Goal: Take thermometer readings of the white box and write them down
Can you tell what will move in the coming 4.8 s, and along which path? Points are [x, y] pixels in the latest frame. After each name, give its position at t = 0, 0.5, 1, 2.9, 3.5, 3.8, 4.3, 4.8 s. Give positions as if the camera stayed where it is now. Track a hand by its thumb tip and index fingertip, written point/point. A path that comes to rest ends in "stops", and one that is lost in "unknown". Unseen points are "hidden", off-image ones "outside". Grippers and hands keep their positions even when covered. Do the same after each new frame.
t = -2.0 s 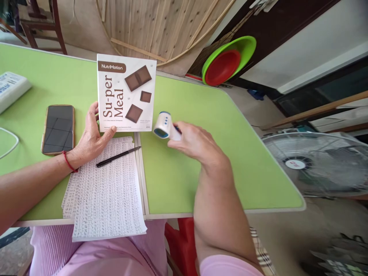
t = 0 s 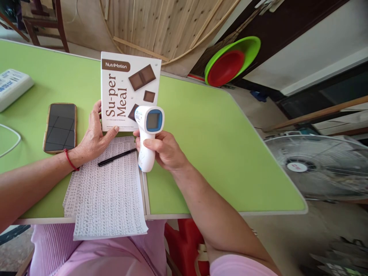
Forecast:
white Su-per Meal box: [130, 93] [130, 93] [130, 93] [128, 90] [129, 88] [130, 88] [131, 85] [131, 85]
white and blue infrared thermometer: [148, 136] [147, 136] [146, 138] [145, 136] [145, 136] [145, 135] [173, 123] [167, 125]
left hand: [118, 134]/[106, 101] [118, 133]/[105, 101] [119, 134]/[105, 99] [121, 130]/[104, 97] [107, 127]/[98, 104] [108, 124]/[98, 110] [111, 119]/[101, 120] [111, 120]/[101, 119]
right hand: [139, 142]/[134, 137] [137, 143]/[135, 139] [134, 147]/[136, 143] [135, 145]/[138, 142] [138, 143]/[142, 143] [138, 142]/[138, 138] [171, 134]/[172, 128] [167, 135]/[168, 130]

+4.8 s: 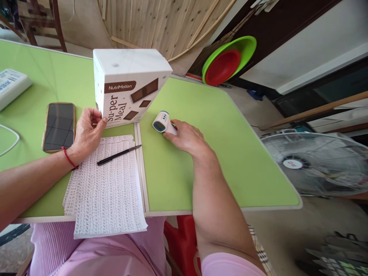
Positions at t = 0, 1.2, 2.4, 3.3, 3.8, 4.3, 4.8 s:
white and blue infrared thermometer: [166, 124] [171, 130] stops
black pen: [118, 155] [120, 150] [157, 136] stops
left hand: [110, 120]/[100, 119] [116, 122]/[112, 125] [113, 139]/[124, 142] stops
right hand: [165, 134]/[166, 129] [134, 148]/[132, 151] [131, 135]/[132, 138] stops

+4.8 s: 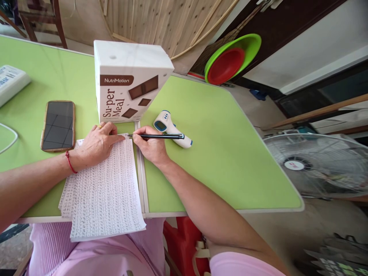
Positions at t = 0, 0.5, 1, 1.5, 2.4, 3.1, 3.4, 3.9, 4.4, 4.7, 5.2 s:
black pen: [157, 136] [159, 136] [158, 135] [159, 135] [160, 136] [161, 136] [166, 134] [171, 144] [146, 149] [141, 150] [142, 146]
left hand: [113, 138]/[123, 141] [111, 138]/[122, 141] [111, 138]/[122, 140] [112, 138]/[122, 140] [111, 138]/[123, 141] [111, 139]/[123, 141] [112, 138]/[123, 140] [113, 139]/[120, 140] [111, 136]/[117, 134] [112, 139]/[111, 142] [112, 139]/[115, 137]
right hand: [132, 135]/[134, 137] [134, 134]/[135, 136] [134, 135]/[134, 137] [133, 134]/[134, 137] [134, 134]/[135, 136] [133, 134]/[135, 136] [134, 133]/[135, 136] [140, 132]/[137, 132] [148, 133]/[139, 134] stops

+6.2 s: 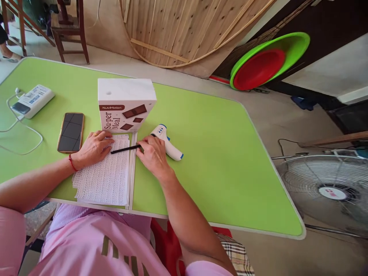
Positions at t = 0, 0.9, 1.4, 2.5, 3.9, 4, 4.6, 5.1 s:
white and blue infrared thermometer: [167, 143] [167, 143] [160, 136] [138, 142] stops
black pen: [127, 149] [113, 142] [111, 140] stops
left hand: [111, 146]/[114, 144] [112, 146]/[116, 146] [105, 133]/[101, 134] [106, 126]/[105, 115] [107, 127]/[105, 115] [107, 127]/[105, 115] [109, 130]/[104, 115] [110, 135]/[100, 112]
right hand: [139, 146]/[135, 145] [135, 153]/[132, 151] [152, 143]/[153, 138] [132, 149]/[131, 148] [126, 148]/[129, 150] [126, 148]/[129, 150] [126, 149]/[129, 150] [130, 146]/[132, 145]

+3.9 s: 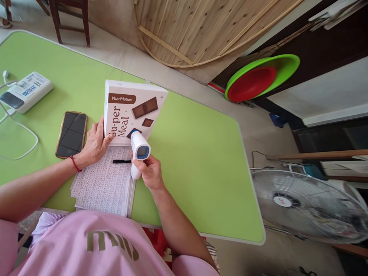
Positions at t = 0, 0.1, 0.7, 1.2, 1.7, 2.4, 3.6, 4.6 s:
white and blue infrared thermometer: [139, 153] [139, 153] [139, 154] [142, 152] [155, 149] [162, 146] [168, 149] [168, 149]
black pen: [123, 161] [123, 161] [123, 161] [123, 161] [123, 161] [123, 161] [154, 154] [155, 154]
left hand: [113, 135]/[110, 118] [113, 135]/[110, 118] [115, 137]/[109, 117] [114, 141]/[106, 115] [113, 137]/[104, 113] [118, 154]/[127, 149] [124, 168]/[130, 151] [124, 167]/[130, 151]
right hand: [132, 160]/[133, 161] [132, 160]/[133, 161] [132, 161]/[134, 161] [136, 159]/[136, 155] [152, 156]/[156, 146] [165, 153]/[165, 142] [140, 149]/[140, 150] [139, 148]/[141, 151]

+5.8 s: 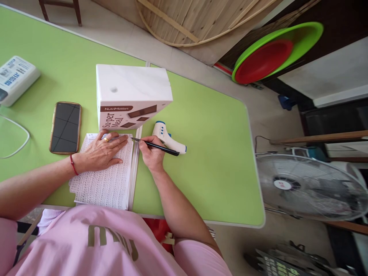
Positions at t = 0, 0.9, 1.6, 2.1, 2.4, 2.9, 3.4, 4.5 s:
white and blue infrared thermometer: [168, 139] [168, 139] [168, 139] [168, 139] [168, 139] [168, 139] [161, 135] [134, 147]
black pen: [156, 146] [157, 146] [158, 146] [157, 146] [159, 147] [123, 161] [115, 170] [115, 170]
right hand: [139, 139]/[141, 142] [140, 139]/[141, 141] [141, 138]/[143, 142] [140, 139]/[141, 141] [143, 140]/[143, 141] [133, 149]/[127, 150] [157, 145]/[158, 131] [124, 158]/[128, 155]

